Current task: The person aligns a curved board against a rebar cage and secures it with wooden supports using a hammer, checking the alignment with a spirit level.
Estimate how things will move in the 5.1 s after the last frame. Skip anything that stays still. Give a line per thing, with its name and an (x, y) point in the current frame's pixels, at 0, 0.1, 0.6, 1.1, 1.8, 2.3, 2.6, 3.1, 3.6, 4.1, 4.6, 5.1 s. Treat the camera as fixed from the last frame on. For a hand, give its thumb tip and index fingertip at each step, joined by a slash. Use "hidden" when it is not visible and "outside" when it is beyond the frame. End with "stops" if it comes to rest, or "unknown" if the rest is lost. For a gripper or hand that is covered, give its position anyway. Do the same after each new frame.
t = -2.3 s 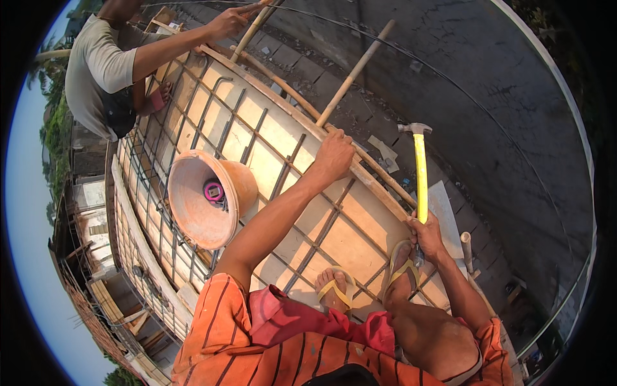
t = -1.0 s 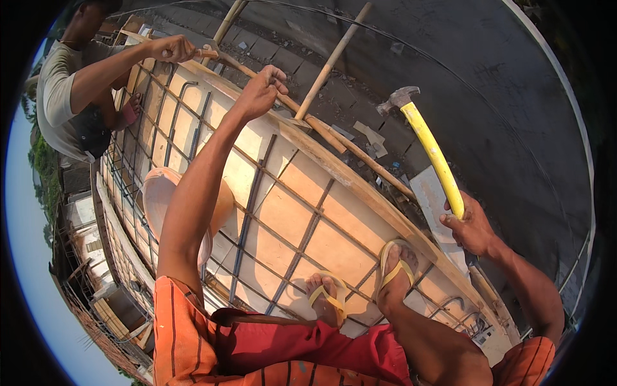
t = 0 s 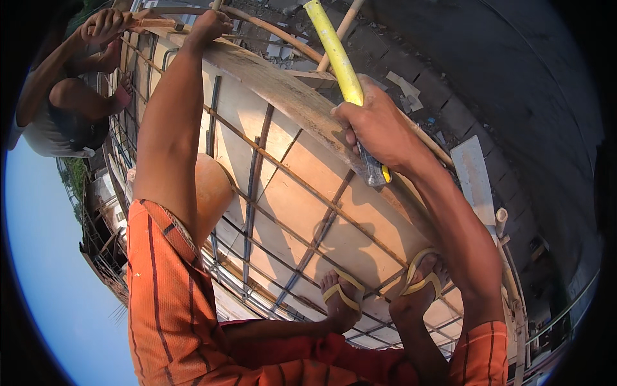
yellow-handled claw hammer: (339, 63) (328, 61) (296, 40) (283, 16) (280, 27) (276, 13) (274, 6) outside outside outside outside (272, 8)
left hand: (231, 27)/(228, 24) (229, 30)/(227, 30) (238, 34)/(236, 29) (235, 33)/(235, 25) (226, 28)/(221, 21) (251, 47)/(223, 59) (250, 50)/(227, 63) (250, 51)/(230, 62) stops
right hand: (335, 109)/(341, 100) (319, 93)/(324, 85) (300, 67)/(304, 66) (271, 43)/(280, 37) (275, 49)/(283, 43) (271, 35)/(276, 30) (275, 17)/(280, 14) (285, 2)/outside outside outside outside (290, 4)/outside

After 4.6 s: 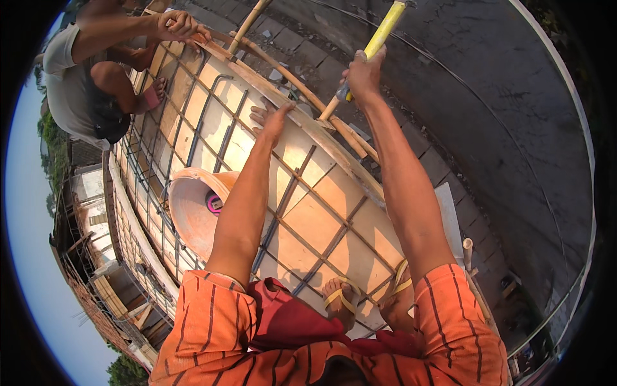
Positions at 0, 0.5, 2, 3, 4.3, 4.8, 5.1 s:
yellow-handled claw hammer: (380, 39) (321, 77) (269, 74) (285, 62) (291, 56) (287, 72) (302, 39)
right hand: (360, 56)/(367, 49) (336, 78)/(340, 69) (291, 93)/(281, 72) (288, 68)/(290, 63) (295, 64)/(299, 52) (290, 75)/(291, 69) (295, 52)/(305, 41)

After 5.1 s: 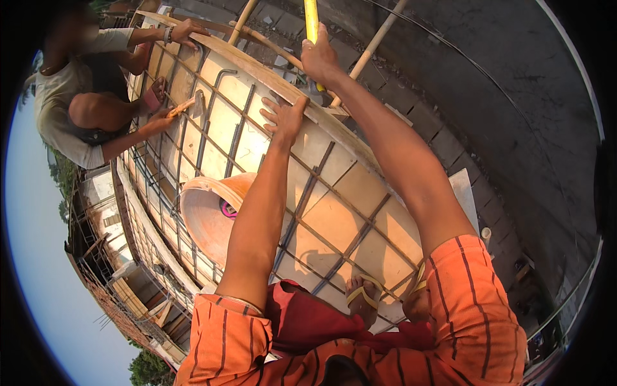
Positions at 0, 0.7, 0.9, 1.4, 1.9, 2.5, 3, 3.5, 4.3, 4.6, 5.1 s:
yellow-handled claw hammer: (311, 24) (319, 21) (344, 16) (291, 70) (553, 211) (447, 348) (437, 342) (413, 354) (414, 362) stops
left hand: (307, 98)/(279, 99) (302, 98)/(276, 105) (306, 96)/(280, 102) (303, 97)/(287, 100) (329, 100)/(287, 93) (402, 161)/(381, 154) (386, 139)/(369, 130) (493, 228)/(497, 216) (446, 338)/(456, 339) (446, 337)/(457, 336) (476, 357)/(478, 352)
right hand: (305, 39)/(314, 27) (327, 35)/(323, 29) (323, 25)/(329, 18) (308, 61)/(312, 53) (516, 251)/(524, 223) (433, 363)/(440, 357) (418, 350)/(421, 352) (401, 360)/(405, 363) stops

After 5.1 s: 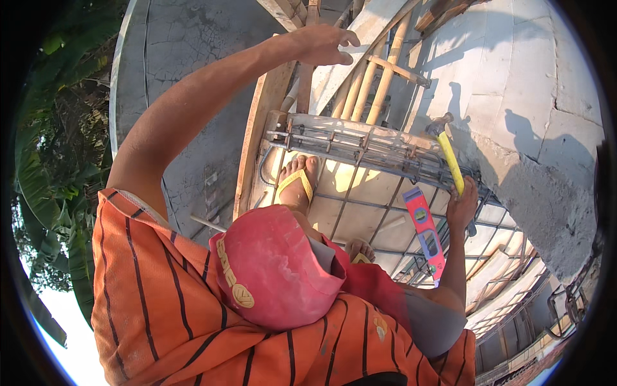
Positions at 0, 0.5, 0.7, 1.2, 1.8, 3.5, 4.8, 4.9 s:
yellow-handled claw hammer: (452, 164) (458, 178) (454, 251) (393, 315) (372, 322) stops
short cement-stained wooden plank: (487, 275) (487, 275) (487, 275) (487, 275) (454, 326) (447, 340) (468, 204) (466, 202)
left hand: (349, 66)/(353, 50) (383, 144)/(382, 137) (375, 142)/(377, 141) (364, 129)/(370, 132) (477, 104)/(484, 88) (534, 156)/(550, 150) (447, 134)/(447, 112) (461, 133)/(447, 103)
right hand: (454, 187)/(465, 178) (455, 206)/(467, 201) (439, 265)/(450, 267) (368, 306)/(366, 309) (438, 307)/(444, 312) (455, 327)/(456, 326) (487, 282)/(496, 276) (478, 297)/(485, 294)

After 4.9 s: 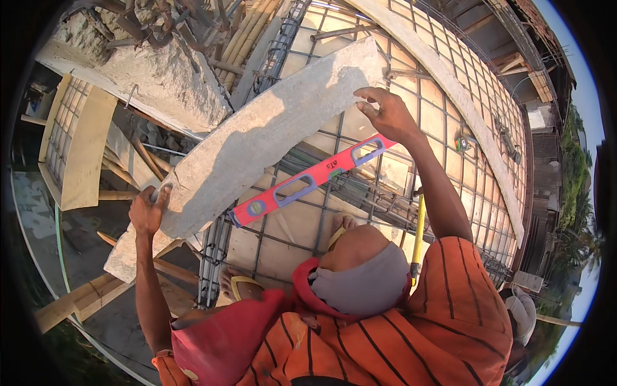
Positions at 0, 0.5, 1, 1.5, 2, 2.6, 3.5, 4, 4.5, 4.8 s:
yellow-handled claw hammer: (419, 232) (419, 232) (422, 216) (388, 180) (374, 137) (354, 151) (258, 136) (252, 128) (237, 154) (242, 165)
short cement-stained wooden plank: (251, 150) (252, 173) (265, 163) (269, 150) (265, 152) (263, 152) (223, 174) (211, 179) (213, 185) (216, 184)
left hand: (166, 190)/(155, 197) (194, 160)/(187, 172) (259, 217)/(255, 175) (245, 200)/(244, 158) (245, 205)/(245, 163) (246, 204)/(246, 163) (238, 199)/(240, 174) (198, 205)/(190, 181) (197, 205)/(199, 184) (198, 204)/(199, 185)
right hand: (358, 107)/(356, 94) (371, 189)/(373, 177) (413, 236)/(427, 227) (389, 213)/(384, 212) (383, 168)/(384, 167) (372, 173)/(379, 164) (277, 161)/(280, 140) (276, 152)/(284, 134) (267, 171)/(269, 148) (271, 180)/(275, 162)

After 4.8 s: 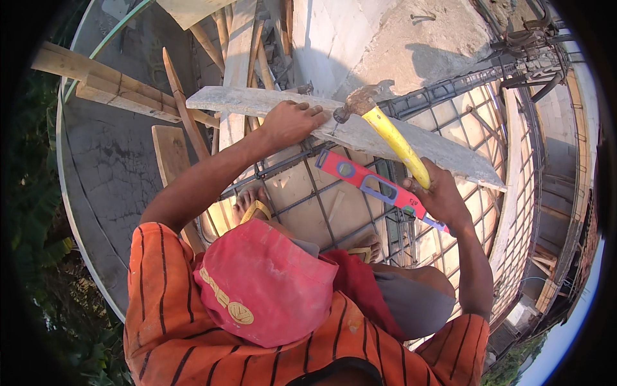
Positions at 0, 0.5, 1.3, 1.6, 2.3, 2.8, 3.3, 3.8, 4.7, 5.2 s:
yellow-handled claw hammer: (397, 145) (436, 129) (353, 227) stops
short cement-stained wooden plank: (355, 130) (350, 125) (359, 119) (365, 116) (396, 105) (405, 110) (386, 146) (369, 129) (390, 134) (379, 146)
metal nail: hidden hidden hidden (330, 122) (391, 126) (429, 130) (363, 128) (364, 126) (366, 148) (444, 227)
left hand: (307, 122)/(324, 111) (309, 124)/(326, 111) (318, 114)/(331, 103) (320, 113)/(328, 98) (323, 91)/(308, 75) (299, 83)/(299, 72) (329, 115)/(358, 81) (356, 124)/(360, 100) (350, 124)/(354, 100) (285, 142)/(308, 126)
right hand: (405, 178)/(413, 168) (414, 173)/(422, 163) (368, 239)/(372, 229) (346, 173)/(344, 162) (296, 170)/(290, 167) (425, 134)/(416, 134) (361, 132)/(351, 145) (362, 135)/(353, 149) (362, 176)/(350, 174) (438, 233)/(436, 222)

